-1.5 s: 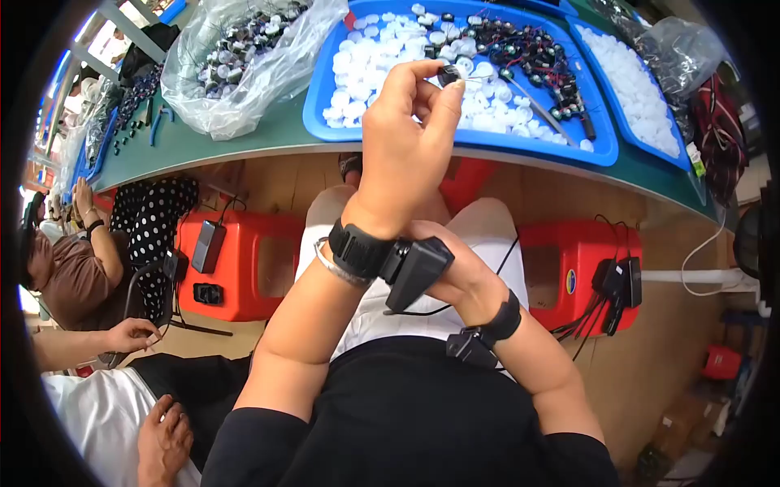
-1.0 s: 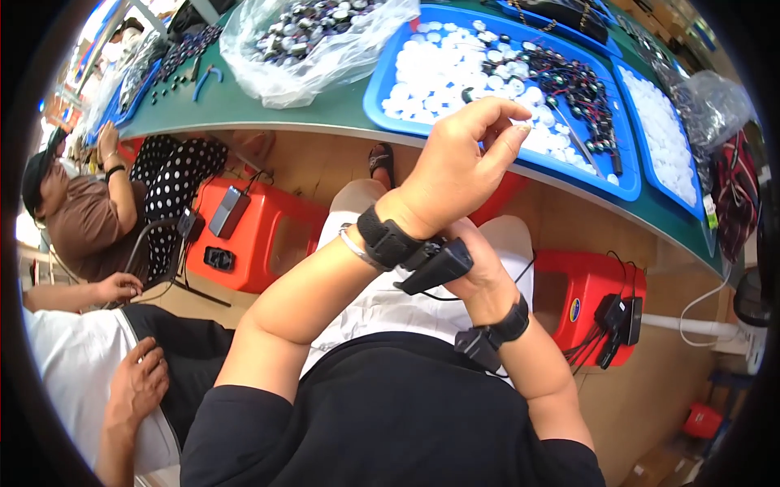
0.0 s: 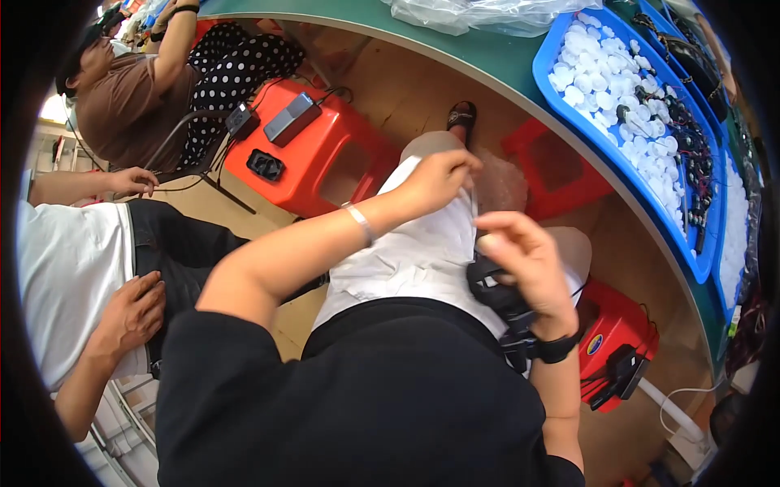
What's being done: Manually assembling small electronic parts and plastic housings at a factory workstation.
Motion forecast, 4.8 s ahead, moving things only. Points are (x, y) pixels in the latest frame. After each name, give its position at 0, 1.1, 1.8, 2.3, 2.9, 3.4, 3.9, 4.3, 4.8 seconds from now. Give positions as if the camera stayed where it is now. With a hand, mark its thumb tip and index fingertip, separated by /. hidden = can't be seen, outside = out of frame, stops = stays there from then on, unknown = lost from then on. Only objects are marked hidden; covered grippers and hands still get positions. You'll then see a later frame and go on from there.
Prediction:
left hand: (466, 175)/(478, 175) (505, 211)/(507, 212) (537, 271)/(572, 249) (599, 253)/(601, 188) (551, 124)/(551, 129) (586, 221)/(609, 258) (606, 249)/(633, 300) (636, 244)/(643, 303) (606, 194)/(599, 200)
right hand: (485, 242)/(478, 224) (535, 205)/(530, 202) (520, 230)/(506, 230) (493, 241)/(486, 233) (491, 243)/(477, 258) (456, 271)/(439, 258) (458, 285)/(451, 276) (444, 281)/(440, 275) (507, 242)/(494, 233)

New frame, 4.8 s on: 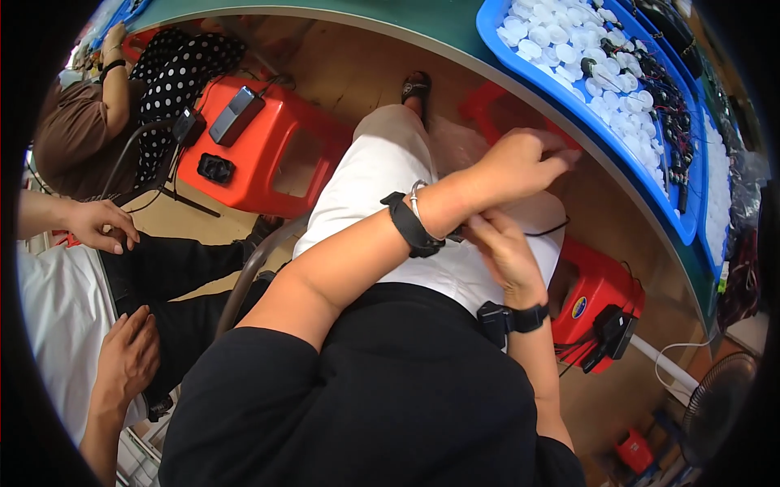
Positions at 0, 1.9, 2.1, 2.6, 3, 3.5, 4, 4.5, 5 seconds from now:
left hand: (577, 156)/(570, 162) (496, 152)/(495, 152) (492, 171)/(490, 163) (489, 224)/(489, 215) (497, 211)/(493, 204) (466, 97)/(473, 96) (459, 97)/(466, 98) (504, 147)/(509, 137) (447, 118)/(452, 114)
right hand: (472, 216)/(458, 207) (431, 235)/(446, 230) (433, 235)/(449, 229) (437, 234)/(452, 246) (469, 211)/(459, 213) (433, 242)/(442, 213) (414, 250)/(426, 227) (436, 221)/(438, 229) (493, 185)/(487, 174)

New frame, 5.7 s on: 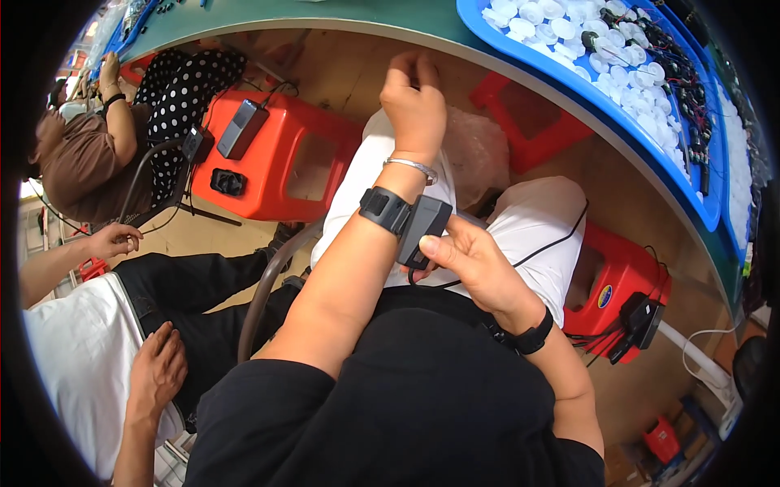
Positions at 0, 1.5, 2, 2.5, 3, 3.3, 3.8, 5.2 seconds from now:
left hand: (432, 58)/(432, 57) (597, 339)/(603, 330) (610, 440)/(608, 419) (208, 18)/(187, 51) (250, 14)/(298, 26) (292, 10)/(291, 24) (331, 16)/(319, 29) (329, 10)/(314, 15)
right hand: (425, 239)/(413, 239) (447, 253)/(420, 256) (437, 288)/(428, 273) (427, 251)/(423, 252) (394, 371)/(402, 355) (433, 284)/(427, 277) (414, 285)/(387, 259) (385, 270)/(378, 243)

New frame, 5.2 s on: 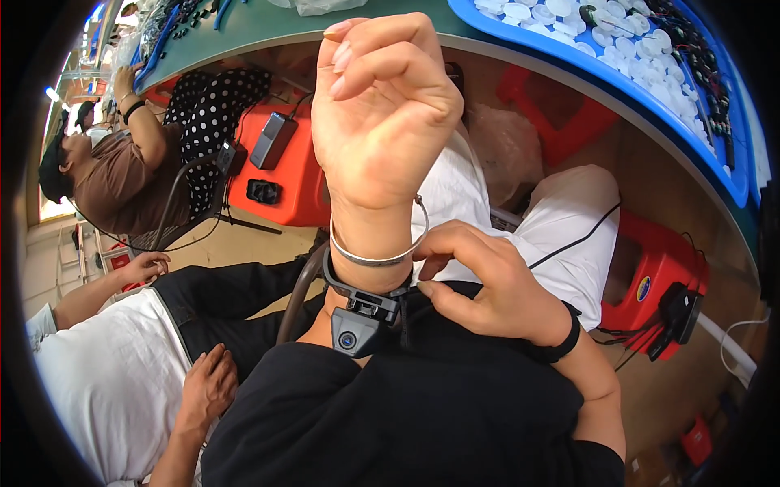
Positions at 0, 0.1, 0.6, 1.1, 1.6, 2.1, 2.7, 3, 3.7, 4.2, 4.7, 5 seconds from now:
left hand: (343, 28)/(327, 36) (343, 29)/(327, 35) (348, 38)/(339, 45) (388, 41)/(374, 54) (486, 33)/(532, 78) (512, 101)/(493, 115) (425, 77)/(440, 82) (584, 261)/(603, 225) (627, 311)/(646, 302) (639, 304)/(664, 296) (647, 335)/(682, 267) (642, 346)/(675, 272)
right hand: (429, 284)/(422, 259) (424, 288)/(420, 262) (424, 336)/(445, 292) (450, 280)/(443, 275) (449, 256)/(439, 251) (452, 250)/(449, 236) (630, 172)/(558, 161) (759, 239)/(735, 202) unknown

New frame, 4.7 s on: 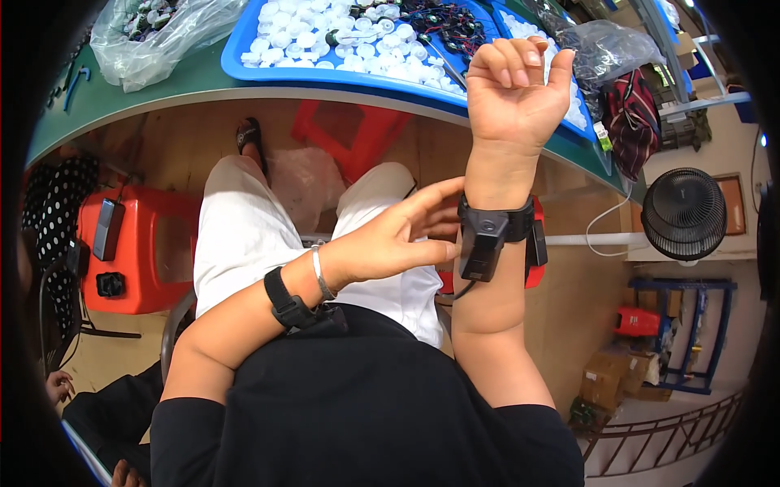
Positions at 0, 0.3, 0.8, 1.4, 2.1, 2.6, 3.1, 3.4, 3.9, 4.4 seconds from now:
small black component with white cap: (331, 38) (331, 38) (331, 38) (331, 38) (375, 35) (403, 36) (363, 100) (362, 108) (352, 135) (361, 151)
left hand: (456, 241)/(465, 180) (457, 251)/(465, 191) (288, 82)/(336, 85) (209, 80)/(238, 112) (354, 51)/(353, 45) (390, 51)/(389, 30) (360, 115)/(352, 76) (348, 125)/(338, 77) (141, 83)/(148, 71) (346, 148)/(364, 147)
right hand: (573, 50)/(549, 50) (524, 34)/(484, 48) (529, 85)/(479, 91) (440, 100)/(417, 118) (446, 61)/(442, 65) (411, 60)/(416, 36) (385, 112)/(380, 93) (383, 103)/(374, 89) (369, 112)/(352, 106) (372, 138)/(364, 130)

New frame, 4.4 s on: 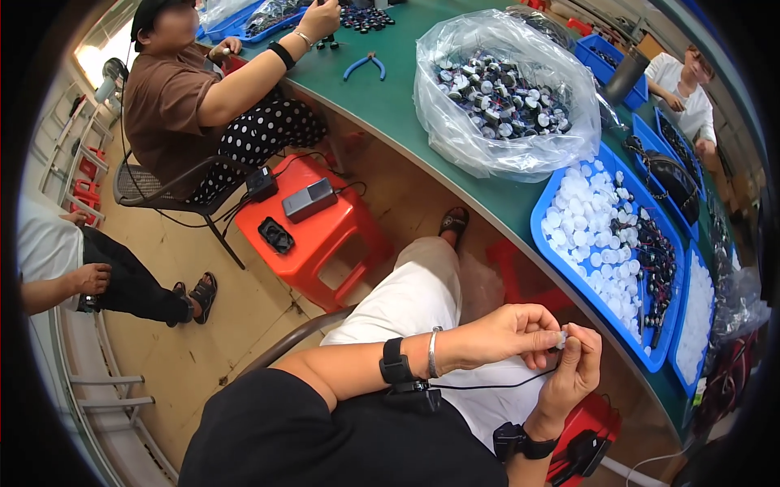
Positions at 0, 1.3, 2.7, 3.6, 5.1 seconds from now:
small black component with white cap: (559, 340) (538, 362) (535, 396) (532, 392) (531, 385)
blue-handled cutting pliers: (366, 62) (342, 53) (266, 136) (310, 146) (346, 155)
left hand: (555, 335)/(561, 337) (371, 78)/(324, 57) (246, 133)/(266, 137) (281, 131)/(307, 154) (342, 132)/(362, 153)
right hand: (571, 337)/(570, 328) (550, 349)/(546, 344) (552, 376)/(546, 369) (550, 373)/(545, 364) (548, 367)/(544, 361)

